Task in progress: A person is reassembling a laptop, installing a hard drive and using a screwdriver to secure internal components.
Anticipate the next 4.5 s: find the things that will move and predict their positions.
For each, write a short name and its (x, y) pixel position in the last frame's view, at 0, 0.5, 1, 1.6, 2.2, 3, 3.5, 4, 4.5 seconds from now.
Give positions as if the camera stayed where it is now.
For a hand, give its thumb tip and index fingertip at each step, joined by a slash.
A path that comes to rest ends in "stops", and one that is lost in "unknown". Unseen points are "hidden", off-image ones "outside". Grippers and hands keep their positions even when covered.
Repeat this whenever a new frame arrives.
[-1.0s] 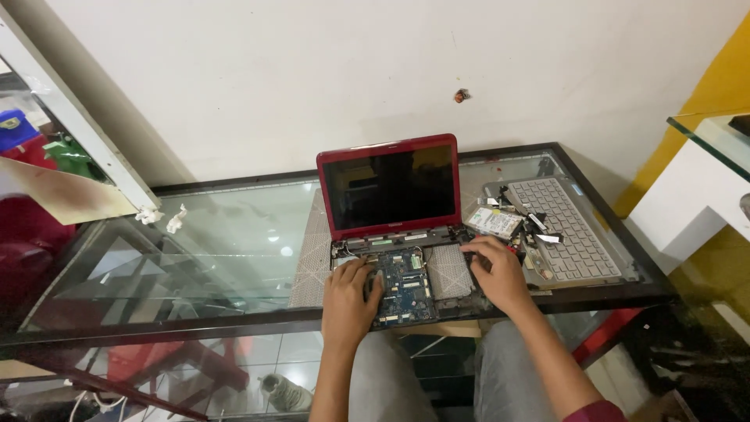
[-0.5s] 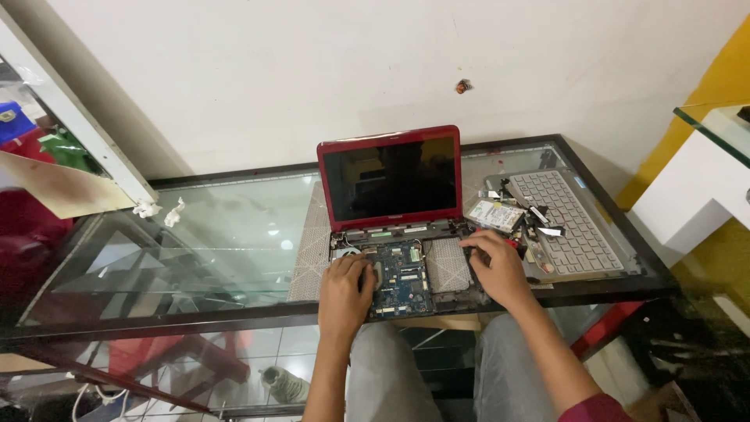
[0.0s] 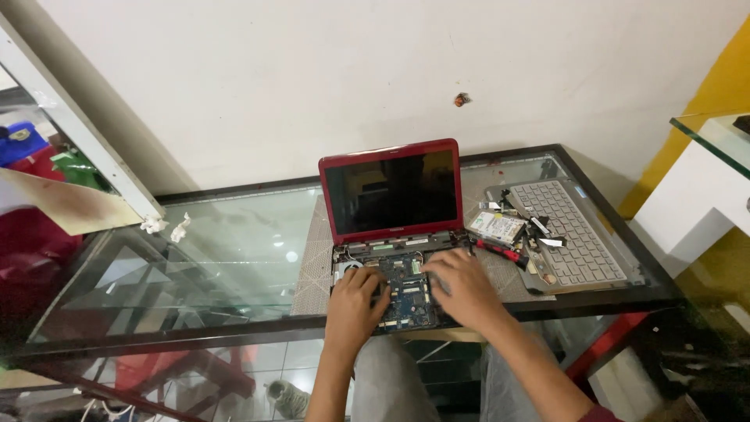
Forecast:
silver laptop keyboard cover panel: (564, 233) (564, 233) (564, 233) (564, 233) (564, 233) (564, 233) (560, 230) (578, 206) (588, 156)
left hand: (387, 286)/(385, 282) (407, 298)/(397, 265) (395, 294)/(395, 277) (402, 340)/(390, 295) (390, 333)/(387, 295) stops
right hand: (438, 280)/(425, 270) (423, 286)/(418, 266) (425, 287)/(417, 270) (465, 270)/(456, 264) (510, 264)/(514, 250) (538, 250)/(539, 238) (589, 245)/(626, 246) (632, 200)/(648, 191) (653, 188)/(676, 176)

